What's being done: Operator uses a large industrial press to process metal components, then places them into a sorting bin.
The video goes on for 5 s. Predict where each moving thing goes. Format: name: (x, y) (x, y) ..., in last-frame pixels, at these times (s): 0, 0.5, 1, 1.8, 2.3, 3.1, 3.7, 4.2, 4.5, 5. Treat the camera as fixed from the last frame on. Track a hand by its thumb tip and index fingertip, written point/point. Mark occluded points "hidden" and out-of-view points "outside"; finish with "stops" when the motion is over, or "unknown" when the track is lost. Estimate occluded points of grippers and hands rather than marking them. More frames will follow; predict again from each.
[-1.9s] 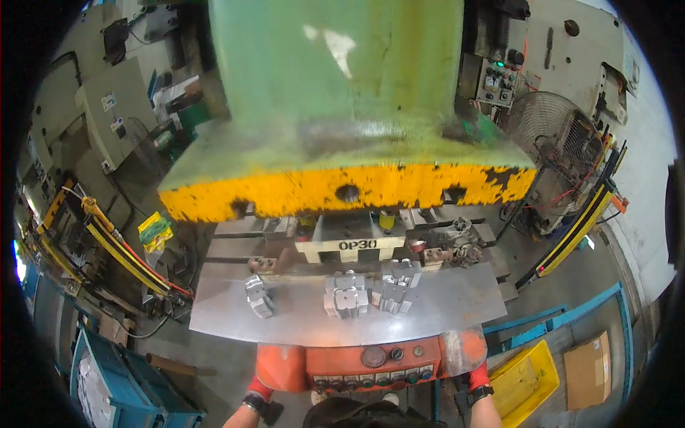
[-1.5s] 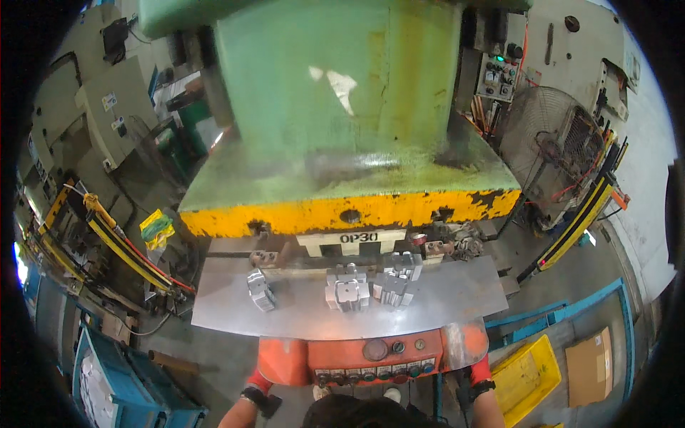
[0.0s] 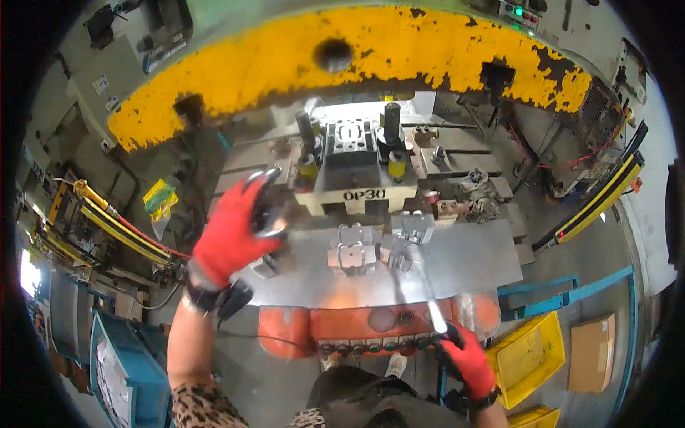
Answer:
metal tongs: (432, 303) (399, 288) (390, 292) (379, 158) (374, 157) (520, 321) hidden hidden hidden hidden
stamped metal plate: (268, 207) (243, 253) (257, 247) (259, 254) stops
stamped metal plate: (354, 250) (354, 250) (354, 252) (347, 130) stops
left hand: (276, 233)/(271, 173) (254, 277)/(237, 230) (264, 271)/(257, 225) (266, 277)/(253, 231) (263, 286)/(245, 238) (272, 341)/(263, 325) (295, 320)/(286, 312) (292, 321)/(282, 314) (288, 327)/(278, 321) (250, 249)/(240, 232)
right hand: (440, 344)/(440, 327) (410, 331)/(407, 318) (403, 332)/(406, 321) (390, 193)/(380, 193) (371, 173)/(370, 185) (498, 340)/(504, 335) (472, 317)/(473, 306) (471, 317)/(473, 309) (473, 317)/(475, 307) (476, 322)/(479, 315)

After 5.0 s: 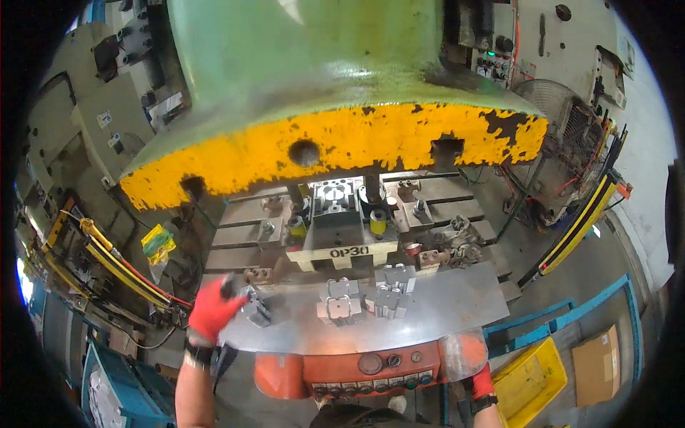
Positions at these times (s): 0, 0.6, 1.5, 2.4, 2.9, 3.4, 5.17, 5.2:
metal tongs: hidden (494, 383) (374, 337) (398, 274) (364, 217) (371, 211) (364, 217) (364, 216)
stamped metal plate: (334, 195) (303, 215) (241, 259) (253, 302) stops
stamped metal plate: (341, 302) (341, 302) (341, 302) (357, 231) (337, 196) (336, 194) hidden hidden
left hand: (247, 300)/(237, 285) (359, 190)/(340, 187) (254, 277)/(243, 234) (258, 324)/(252, 278) (251, 335)/(235, 295) (252, 351)/(233, 317) (335, 223)/(322, 197) (337, 223)/(324, 198)
right hand: (467, 359)/(471, 353) (480, 396)/(484, 394) (390, 374)/(389, 367) (403, 325)/(398, 312) (374, 244)/(367, 239) (381, 231)/(382, 236) (365, 238)/(361, 240) (365, 236)/(362, 237)

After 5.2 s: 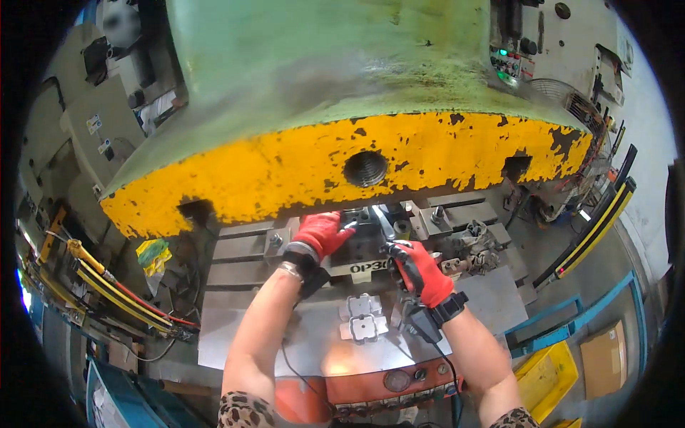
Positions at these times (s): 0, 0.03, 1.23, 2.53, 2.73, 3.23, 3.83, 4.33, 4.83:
metal tongs: (386, 228) (387, 228) hidden hidden hidden (514, 380) (509, 329) (442, 343) (402, 357)
stamped metal plate: hidden hidden (349, 201) (349, 201) (349, 201) (317, 243) (270, 306) (267, 322) (266, 323)
left hand: (353, 235)/(336, 206) (354, 234)/(338, 206) (271, 396)/(261, 386) (270, 381)/(258, 379) (291, 304)/(279, 286) (376, 192)/(353, 189) (281, 329)/(272, 278) (272, 343)/(264, 301) (272, 343)/(260, 299)
right hand: (389, 251)/(385, 253) (389, 249)/(385, 250) (496, 372)/(501, 364) (491, 362)/(492, 354) (498, 369)/(500, 364) (501, 393)/(504, 390) (500, 365)/(500, 354) (449, 386)/(451, 366) (417, 394)/(418, 377)

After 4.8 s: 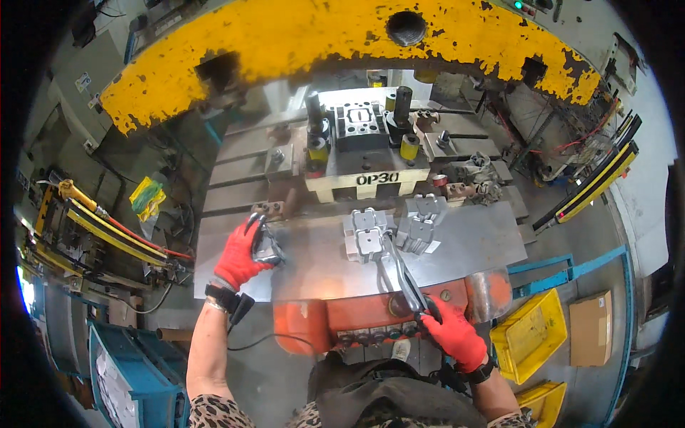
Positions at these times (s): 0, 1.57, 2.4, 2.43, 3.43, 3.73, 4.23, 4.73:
metal tongs: (407, 278) (409, 156) hidden hidden hidden (501, 306) (526, 292) (542, 272)
stamped metal plate: (369, 236) (359, 116) (359, 116) (359, 116) (359, 116) (359, 116) (315, 154) (264, 205)
left hand: (271, 265)/(260, 216) (282, 289)/(267, 259) (298, 322)/(293, 308) (298, 322)/(293, 308) (270, 276)/(254, 263) (361, 124)/(333, 113) (380, 115)/(358, 105) (273, 235)/(265, 177)
right hand: (422, 319)/(423, 302) (421, 197)/(429, 188) (482, 298)/(483, 286) (482, 298)/(483, 285) (486, 301)/(487, 295) (494, 320)/(497, 316) (513, 318)/(510, 313) (530, 303)/(526, 292)

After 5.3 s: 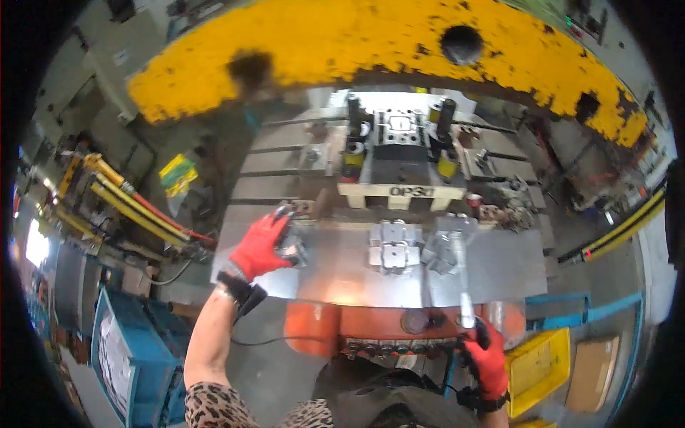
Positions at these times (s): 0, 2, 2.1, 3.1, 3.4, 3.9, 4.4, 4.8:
metal tongs: (464, 285) (425, 147) (423, 147) (542, 328) hidden hidden hidden hidden
stamped metal plate: (396, 249) (396, 121) stops
left hand: (292, 263)/(288, 212) (271, 279)/(276, 271) (272, 279)/(277, 271) (295, 322)/(295, 312) (332, 311)/(325, 294) (331, 314)/(323, 293) (293, 325)/(285, 315) (361, 161)/(345, 146)
right hand: (463, 343)/(467, 320) (417, 176)/(422, 183) (416, 176)/(421, 182) (515, 345)/(524, 339) (492, 330)/(499, 321) (490, 324)/(497, 315) (490, 327)/(497, 318) (493, 339)/(500, 333)

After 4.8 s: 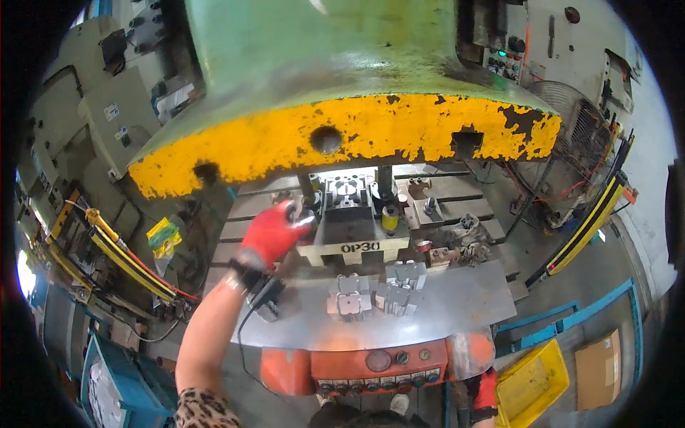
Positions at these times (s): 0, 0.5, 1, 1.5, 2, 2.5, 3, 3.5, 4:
metal tongs: hidden (509, 377) (395, 336) (386, 325) (403, 296) (376, 212) (371, 215) (518, 346) hidden
stamped metal plate: (346, 189) (321, 206) (290, 228) (251, 294) (262, 296) stops
stamped metal plate: (351, 299) (351, 299) (351, 299) (351, 299) (360, 257) (346, 186) stops
left hand: (309, 226)/(297, 214) (369, 184)/(353, 180) (297, 248)/(286, 212) (255, 314)/(241, 272) (266, 312)/(260, 272) (267, 316)/(255, 273) (260, 328)/(242, 291) (284, 370)/(277, 357) (303, 359)/(296, 343)
right hand: (477, 369)/(484, 363) (482, 401)/(497, 397) (405, 382)/(409, 364) (398, 374)/(398, 358) (404, 344)/(401, 334) (376, 236)/(375, 240) (379, 244)/(389, 240) (495, 368)/(504, 360) (468, 349)/(470, 343)

